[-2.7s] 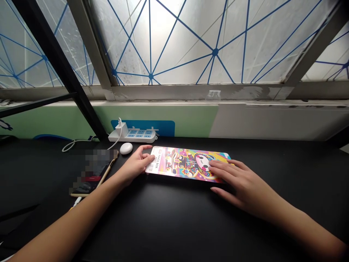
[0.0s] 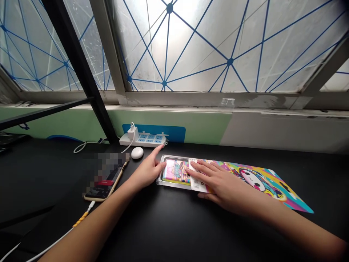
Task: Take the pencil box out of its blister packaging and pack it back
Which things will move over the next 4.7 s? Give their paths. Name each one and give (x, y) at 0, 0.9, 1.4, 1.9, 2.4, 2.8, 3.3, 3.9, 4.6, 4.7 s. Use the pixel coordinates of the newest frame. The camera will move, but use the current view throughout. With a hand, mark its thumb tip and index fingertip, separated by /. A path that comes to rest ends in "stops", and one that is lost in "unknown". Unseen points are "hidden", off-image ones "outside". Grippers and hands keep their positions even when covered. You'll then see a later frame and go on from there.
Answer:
colorful cardboard backing card: (245, 184) (246, 172) (278, 186) (213, 204) stops
clear plastic blister tray: (185, 173) (185, 166) (181, 164) (200, 165) (203, 166) stops
green cartoon pencil box: (178, 172) (179, 164) (177, 163) (195, 163) (196, 164) (199, 165) (196, 164) (196, 164) (205, 163) (213, 177)
left hand: (168, 163)/(163, 146) (199, 173)/(196, 159) (190, 168)/(189, 156) (202, 167)/(204, 158) (203, 168)/(206, 161) (199, 167)/(203, 161) (201, 168)/(203, 162) (202, 168)/(204, 163) (186, 169)/(185, 158) (185, 180)/(191, 171)
right hand: (200, 193)/(186, 171) (216, 178)/(198, 166) (262, 196)/(240, 183) (171, 229)/(165, 204) (175, 214)/(168, 201) (210, 162)/(212, 168) (213, 165)/(213, 158) (212, 171)/(212, 158) (225, 170)/(228, 168) (243, 188)/(236, 179)

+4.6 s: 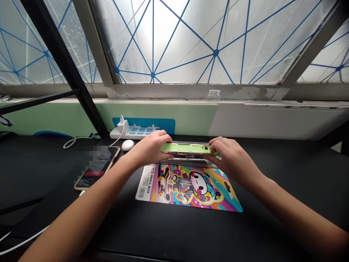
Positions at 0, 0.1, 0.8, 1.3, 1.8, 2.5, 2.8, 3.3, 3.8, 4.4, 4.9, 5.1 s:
green cartoon pencil box: (189, 150) (194, 161) (194, 194) (197, 203) (198, 201) (198, 193) (197, 189) (189, 185) (189, 185) (192, 186) stops
left hand: (172, 157)/(172, 147) (169, 165)/(175, 157) (153, 210)/(161, 174) (154, 212)/(155, 162) (156, 211)/(156, 166) (159, 191)/(158, 190) (157, 192)/(156, 171) (155, 196)/(154, 163) (153, 186)/(155, 164) (153, 189)/(154, 165) (147, 178)/(155, 167) (145, 181)/(153, 164)
right hand: (207, 155)/(209, 154) (220, 169)/(214, 162) (229, 220)/(222, 187) (238, 187)/(226, 187) (242, 190)/(233, 186) (233, 187)/(228, 179) (224, 180)/(221, 177) (183, 176)/(182, 173) (186, 171)/(184, 168) (246, 254)/(223, 186) (240, 206)/(228, 174) (235, 201)/(228, 175)

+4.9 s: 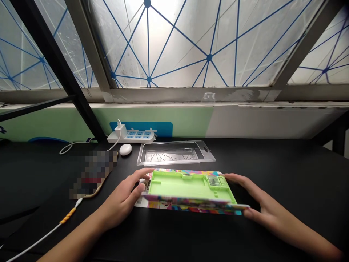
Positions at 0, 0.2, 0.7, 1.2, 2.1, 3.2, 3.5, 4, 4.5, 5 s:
colorful cardboard backing card: (185, 190) (185, 190) (185, 190) (185, 190) (182, 187) (226, 174) (229, 173) (239, 173) (239, 174) (232, 181)
clear plastic blister tray: (175, 153) (175, 153) (175, 153) (175, 153) (178, 151) (173, 158) (171, 162) (174, 163) (175, 164) (187, 166)
green cartoon pencil box: (191, 191) (191, 190) (186, 169) (174, 153) (177, 153) (167, 161) (164, 165) (166, 168) (166, 168) (175, 173)
left hand: (145, 183)/(153, 170) (142, 186)/(150, 168) (154, 180)/(145, 152) (156, 159)/(147, 143) (168, 165)/(169, 148) (168, 159)/(165, 158) (173, 167)/(167, 164) (174, 169)/(176, 156) (173, 169)/(175, 156) (183, 173)/(184, 160)
right hand: (237, 208)/(225, 176) (232, 202)/(225, 176) (220, 183)/(219, 156) (199, 161)/(198, 146) (186, 205)/(178, 179) (215, 158)/(226, 165) (213, 155)/(218, 161) (211, 159)/(218, 163) (215, 158)/(225, 162) (205, 161)/(212, 167)

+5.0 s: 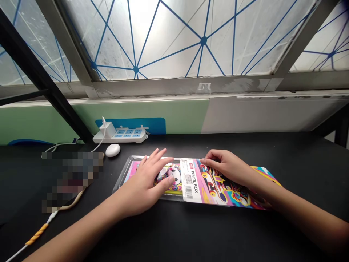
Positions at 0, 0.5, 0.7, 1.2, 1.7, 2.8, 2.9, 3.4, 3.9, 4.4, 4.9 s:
colorful cardboard backing card: (230, 185) (235, 175) (236, 177) (217, 178) (188, 178) (190, 177) (190, 177) (190, 172) (185, 162) (185, 179) (183, 191)
clear plastic blister tray: (166, 179) (177, 175) (176, 177) (170, 178) hidden hidden hidden hidden (181, 154) (183, 169) (181, 179)
green cartoon pencil box: (164, 178) (171, 174) (170, 176) (156, 178) hidden hidden hidden hidden (180, 155) (181, 169) (179, 177)
left hand: (173, 178)/(175, 161) (130, 138)/(145, 139) (123, 138)/(142, 138) (121, 139)/(139, 140) (134, 146)/(139, 142) (148, 156)/(145, 148) (147, 155)/(146, 148) (146, 147)/(145, 154) (134, 137)/(144, 147) (150, 177)/(159, 159) (143, 192)/(164, 164)
right hand: (200, 161)/(207, 167) (211, 161)/(214, 160) (211, 164)/(212, 158) (186, 167)/(185, 147) (157, 165)/(159, 146) (205, 160)/(206, 163) (205, 161)/(207, 163) (208, 158)/(213, 156) (215, 161)/(224, 162) (211, 179)/(202, 158) (202, 193)/(196, 165)

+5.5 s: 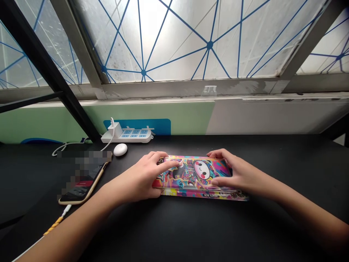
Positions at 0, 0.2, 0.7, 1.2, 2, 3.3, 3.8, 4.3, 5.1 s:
colorful cardboard backing card: (195, 188) (197, 167) (194, 160) (192, 168) (210, 171) (231, 169) (240, 170) (263, 162) (205, 211)
clear plastic blister tray: (194, 175) (196, 173) (193, 169) hidden hidden (166, 162) (169, 164) (171, 159) (183, 156)
green cartoon pencil box: (192, 172) (195, 172) (192, 169) hidden hidden (165, 161) (168, 163) (169, 160) (180, 156)
left hand: (158, 186)/(180, 165) (161, 180)/(183, 161) (171, 174)/(172, 166) (178, 181)/(175, 169) (162, 156)/(160, 150) (151, 153)/(151, 146) (175, 176)/(175, 154) (168, 170)/(170, 152) (172, 174)/(174, 157)
right hand: (212, 181)/(209, 159) (213, 175)/(215, 154) (217, 175)/(213, 167) (207, 179)/(200, 171) (183, 190)/(176, 168) (197, 179)/(189, 161) (203, 175)/(188, 164) (232, 165)/(204, 160) (154, 235)/(153, 203)

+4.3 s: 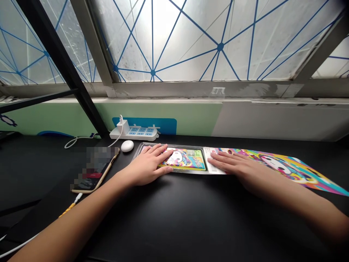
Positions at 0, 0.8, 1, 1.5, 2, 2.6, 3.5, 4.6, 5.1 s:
colorful cardboard backing card: (270, 167) (209, 209) (199, 189) (199, 188) (198, 190) (198, 189) (193, 189) stops
clear plastic blister tray: (176, 159) (188, 157) stops
green cartoon pencil box: (174, 159) (185, 156) (185, 156) (185, 156) (185, 156) (185, 156) (187, 157) (195, 203) (196, 204)
left hand: (173, 169)/(175, 152) (177, 173)/(179, 157) (175, 169)/(179, 157) (176, 169)/(180, 156) (175, 170)/(179, 156) (174, 163)/(179, 155) (171, 160)/(169, 147) (154, 205)/(164, 199) (156, 219)/(153, 182)
right hand: (237, 168)/(209, 161) (159, 228)/(157, 198) (157, 202)/(155, 184) (163, 208)/(155, 195) (163, 213)/(151, 197) (155, 212)/(157, 201) (201, 161)/(199, 149) (238, 214)/(221, 207) (228, 222)/(221, 192)

